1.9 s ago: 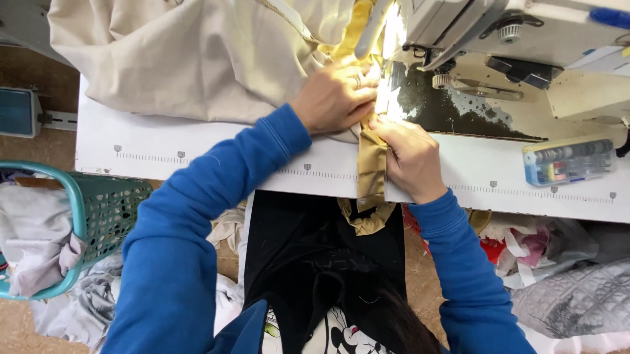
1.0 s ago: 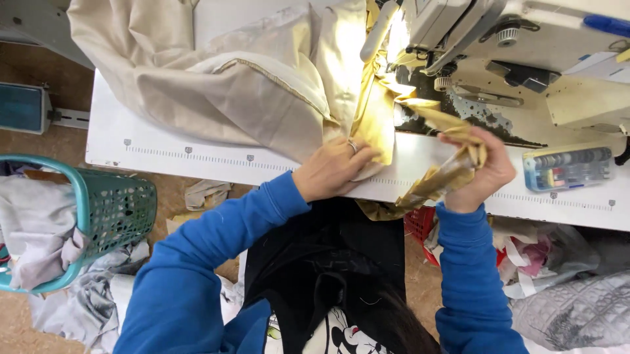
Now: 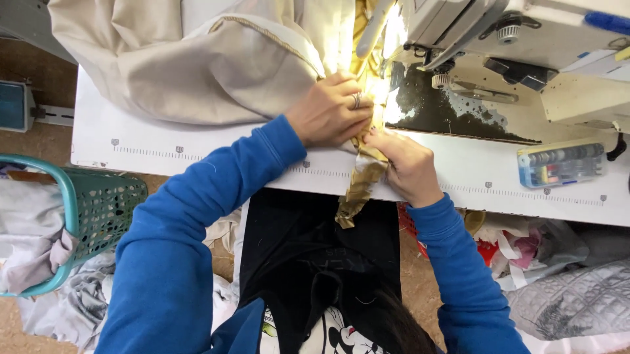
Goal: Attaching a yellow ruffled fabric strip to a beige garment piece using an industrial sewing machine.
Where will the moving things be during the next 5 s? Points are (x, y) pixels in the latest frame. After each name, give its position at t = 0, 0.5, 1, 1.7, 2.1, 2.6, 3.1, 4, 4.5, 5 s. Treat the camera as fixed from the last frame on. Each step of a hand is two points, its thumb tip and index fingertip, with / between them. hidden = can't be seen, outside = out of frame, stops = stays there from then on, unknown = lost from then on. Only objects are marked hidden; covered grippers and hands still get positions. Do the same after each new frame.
beige garment piece: (207, 64) (176, 35) (147, 57) (222, 92) (217, 90) (212, 87) (206, 61) (219, 90) (219, 96) (215, 93)
yellow ruffled fabric strip: (369, 148) (370, 142) (449, 133) (437, 140) (389, 152) (365, 144) (371, 142) (419, 139) (374, 149) (367, 144)
left hand: (373, 118)/(364, 114) (337, 74)/(324, 51) (337, 89)/(293, 93) (375, 187)/(369, 181) (361, 191)/(353, 185) (352, 185)/(345, 183) (372, 112)/(367, 110) (350, 175)/(348, 167) (371, 193)/(363, 190) (370, 193)/(356, 189)
right hand: (366, 159)/(366, 140) (380, 135)/(369, 124) (450, 118)/(437, 111) (447, 143)/(434, 127) (402, 179)/(398, 154) (367, 172)/(363, 160) (379, 142)/(369, 130) (430, 123)/(423, 116) (368, 173)/(370, 152) (367, 173)/(363, 154)

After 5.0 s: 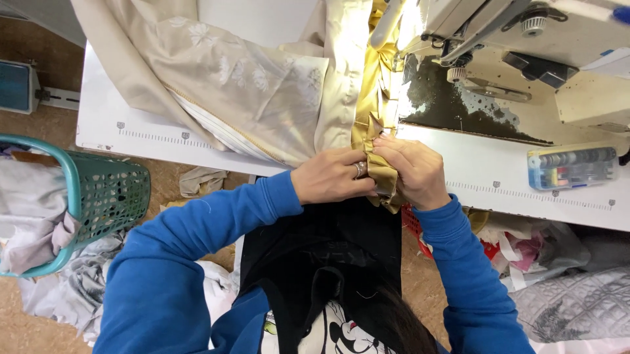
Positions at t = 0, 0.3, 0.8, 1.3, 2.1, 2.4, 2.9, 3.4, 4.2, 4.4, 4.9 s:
beige garment piece: (226, 79) (225, 73) (219, 52) (218, 53) (222, 58) (222, 62) (224, 60) (223, 52) stops
yellow ruffled fabric strip: (379, 138) (382, 139) (384, 140) (441, 121) (382, 132) (384, 132) (416, 122) (389, 112) (384, 108) (385, 112) (384, 114)
metal thread snips: (499, 92) (499, 92) (499, 92) (499, 92) (499, 92) (499, 92) (499, 92) (480, 85) (404, 80) (404, 80) (404, 75)
left hand: (379, 188)/(365, 183) (378, 176)/(367, 167) (383, 110)/(390, 99) (373, 144)/(369, 137) (374, 115)/(376, 112) (377, 107)/(378, 102) (385, 89)/(375, 81) (391, 92)/(380, 75) (389, 80)/(382, 63) stops
right hand: (377, 167)/(373, 148) (378, 160)/(377, 144) (384, 130)/(381, 120) (450, 107)/(435, 114) (378, 143)/(374, 129) (385, 132)/(378, 121) (421, 119)/(414, 116) (486, 93)/(490, 74) (403, 88)/(403, 67) (403, 85)/(402, 67) (405, 75)/(400, 70)

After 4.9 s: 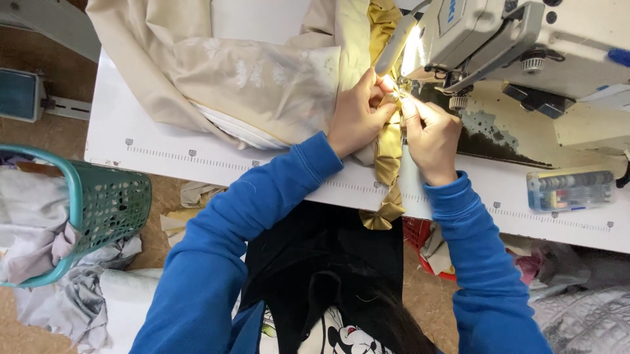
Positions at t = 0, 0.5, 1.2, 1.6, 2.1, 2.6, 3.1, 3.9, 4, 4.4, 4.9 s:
metal thread snips: (408, 101) (424, 120) (424, 121) (422, 111) (422, 95) (418, 99) (416, 94) (430, 106) (428, 115) (401, 120) (396, 120)
left hand: (393, 105)/(388, 91) (393, 110)/(392, 92) (397, 103)/(384, 80) (393, 105)/(383, 85) (394, 110)/(402, 101) (391, 107)/(409, 84) (390, 107)/(408, 85) (387, 127)/(395, 103) (383, 134)/(387, 121) (387, 139)/(380, 136) (387, 139)/(375, 135)
right hand: (409, 102)/(404, 96) (409, 103)/(404, 102) (407, 108)/(411, 111) (401, 105)/(412, 101) (414, 93)/(415, 97) (407, 106)/(412, 106) (409, 102)/(412, 105) (416, 105)/(429, 99) (419, 113)/(429, 109) (398, 121)/(414, 122) (392, 121)/(413, 124)

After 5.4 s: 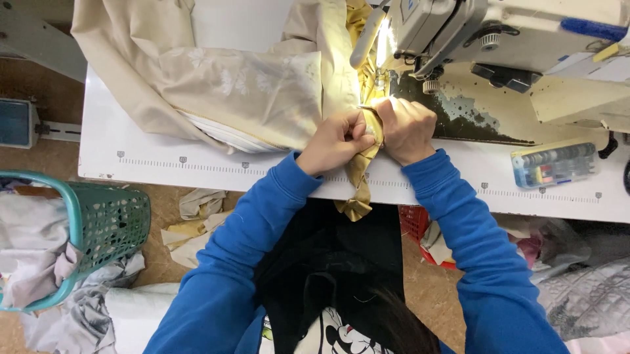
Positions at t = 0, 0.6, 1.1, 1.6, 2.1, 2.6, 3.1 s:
beige garment piece: (217, 84) (217, 84) (217, 84) (230, 83) (225, 78) (208, 80) (206, 83)
yellow ruffled fabric strip: (369, 128) (373, 132) (377, 108) (377, 108) (372, 107) (365, 109) (368, 104)
metal thread snips: (370, 107) (373, 106) (491, 107) stops
short yellow ruffle offcut: hidden hidden (445, 246) (513, 277) hidden hidden hidden
left hand: (373, 136)/(357, 135) (378, 152)/(361, 151) (456, 222)/(446, 229) (365, 132)/(366, 129) (360, 106)/(355, 113) (358, 90)/(369, 86) (349, 86)/(366, 94)
right hand: (380, 107)/(387, 115) (386, 111)/(390, 119) (447, 239)/(436, 233) (539, 297)/(536, 296) (449, 170)/(452, 166) (368, 101)/(367, 101) (375, 95)/(380, 101)

